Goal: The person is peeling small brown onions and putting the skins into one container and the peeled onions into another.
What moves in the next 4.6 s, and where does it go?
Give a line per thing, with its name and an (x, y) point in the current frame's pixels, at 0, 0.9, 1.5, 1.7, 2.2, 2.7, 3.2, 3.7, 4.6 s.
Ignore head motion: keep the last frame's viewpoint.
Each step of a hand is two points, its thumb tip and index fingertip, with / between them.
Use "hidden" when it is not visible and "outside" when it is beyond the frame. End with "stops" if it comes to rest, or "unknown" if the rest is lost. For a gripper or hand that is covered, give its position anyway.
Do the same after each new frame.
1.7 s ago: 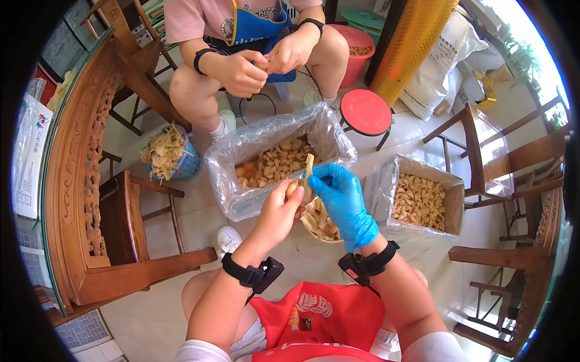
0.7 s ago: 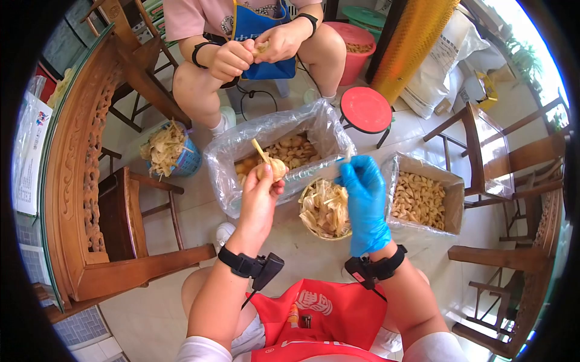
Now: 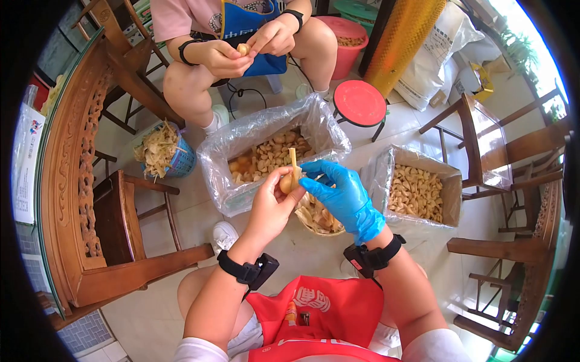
small brown onion with a long stem: (290, 181) (288, 179) (281, 173) (253, 167) (283, 177) (255, 168) (282, 181) (285, 182) (297, 187)
left hand: (304, 188)/(296, 171) (302, 182)/(295, 166) (293, 172)/(289, 161) (263, 162)/(259, 154) (293, 174)/(291, 166) (267, 164)/(261, 154) (297, 185)/(290, 170) (298, 188)/(293, 171) (300, 196)/(297, 173)
right hand: (308, 183)/(306, 168) (318, 163)/(308, 167) (329, 164)/(329, 168) (369, 145)/(365, 150) (318, 187)/(320, 174) (330, 193)/(331, 188) (338, 193)/(346, 190) (334, 185)/(342, 187) (309, 190)/(313, 191)

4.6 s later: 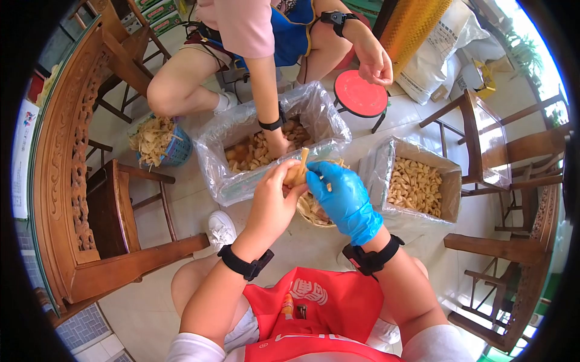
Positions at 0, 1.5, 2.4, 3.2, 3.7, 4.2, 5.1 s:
small brown onion with a long stem: (296, 176) (290, 171) (278, 169) (278, 168) (259, 159) (286, 182) (291, 188)
left hand: (300, 186)/(297, 162) (289, 169)/(290, 157) (288, 161)/(285, 153) (290, 164)/(285, 152) (263, 150)/(259, 144) (309, 185)/(303, 174) (302, 187)/(301, 180)
right hand: (309, 180)/(313, 181) (307, 179)/(306, 161) (306, 168)/(303, 166) (305, 177)/(302, 172) (305, 185)/(305, 177) (313, 176)/(311, 165) (318, 173)/(316, 165)

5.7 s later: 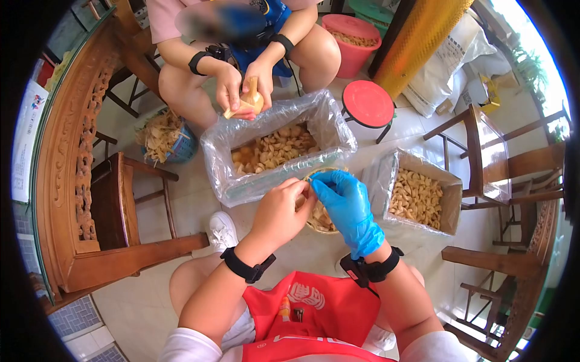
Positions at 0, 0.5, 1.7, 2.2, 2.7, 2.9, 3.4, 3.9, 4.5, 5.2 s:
small brown onion with a long stem: (303, 193) (312, 197) (312, 187) (294, 188) (302, 190) (301, 192) (306, 196) (268, 176) (276, 168) (311, 177)
left hand: (314, 195)/(308, 195) (318, 199)/(315, 194) (314, 189)/(310, 186) (307, 181)/(304, 183) (315, 192)/(307, 186) (312, 196)/(305, 183) (324, 203)/(315, 187) (281, 174)/(275, 160) (280, 173)/(275, 155) (313, 182)/(308, 166)
right hand: (319, 184)/(319, 179) (322, 184)/(321, 183) (327, 175)/(325, 178) (361, 157)/(355, 159) (315, 177)/(307, 184) (303, 184)/(299, 189) (318, 187)/(311, 187) (336, 154)/(328, 156) (297, 150)/(291, 149) (332, 165)/(324, 166)

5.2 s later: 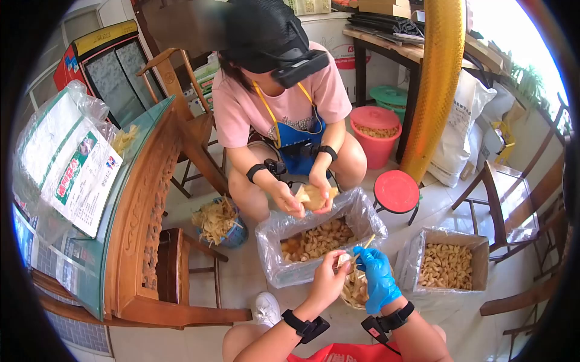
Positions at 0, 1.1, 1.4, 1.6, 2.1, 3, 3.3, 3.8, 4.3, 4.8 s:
small brown onion with a long stem: (345, 262) (341, 265) (341, 262) (339, 261) (326, 270) (328, 257) (328, 256) (328, 262) (325, 265) (326, 258)
left hand: (347, 265)/(344, 253) (347, 269)/(342, 258) (343, 264)/(340, 254) (342, 263)/(339, 253) (332, 271)/(326, 258) (334, 261)/(331, 251) (331, 260)/(330, 251) (333, 263)/(333, 254) (328, 261)/(331, 256) (332, 260)/(331, 251)
right hand: (361, 251)/(355, 252) (349, 263)/(349, 255) (351, 257)/(350, 252) (353, 253)/(351, 252) (367, 251)/(366, 252) (343, 250)/(340, 251) (338, 257)/(337, 247) (340, 263)/(340, 256) (337, 273)/(333, 267) (345, 254)/(349, 248)

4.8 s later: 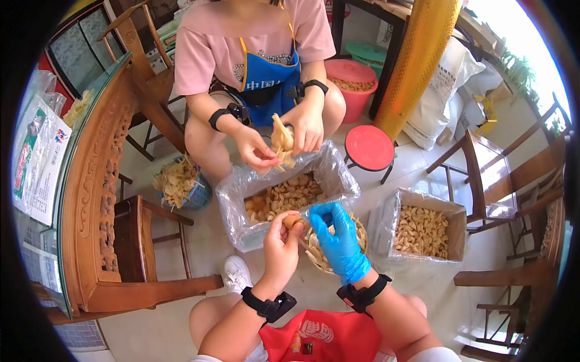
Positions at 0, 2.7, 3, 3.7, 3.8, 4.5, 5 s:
small brown onion with a long stem: (293, 223) hidden (311, 231) (271, 226) (271, 226) (281, 223) (283, 224)

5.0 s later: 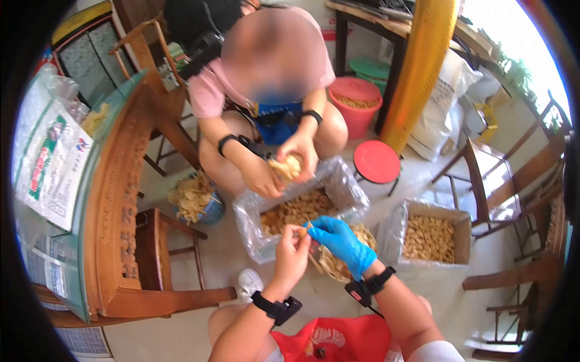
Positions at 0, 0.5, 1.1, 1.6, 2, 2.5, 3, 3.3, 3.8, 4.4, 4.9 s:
small brown onion with a long stem: (302, 233) (317, 240) (312, 238) (309, 243) (315, 247) hidden hidden hidden hidden hidden hidden
left hand: (309, 234)/(305, 230) (321, 239)/(320, 238) (317, 239)/(314, 236) (317, 240)/(313, 234) (319, 244)/(317, 236) (341, 238)/(340, 234) (355, 240)/(353, 231) (322, 256)/(318, 247) (257, 271)/(251, 263) (246, 284)/(244, 272) (263, 286)/(262, 275)
right hand: (311, 230)/(308, 231) (322, 226)/(316, 232) (341, 225)/(342, 223) (313, 231)/(310, 230) (337, 226)/(338, 233) (355, 206)/(351, 202) (391, 195)/(389, 196) (361, 216)/(359, 216) (276, 218)/(275, 211) (282, 222)/(282, 219) (290, 215)/(289, 213)

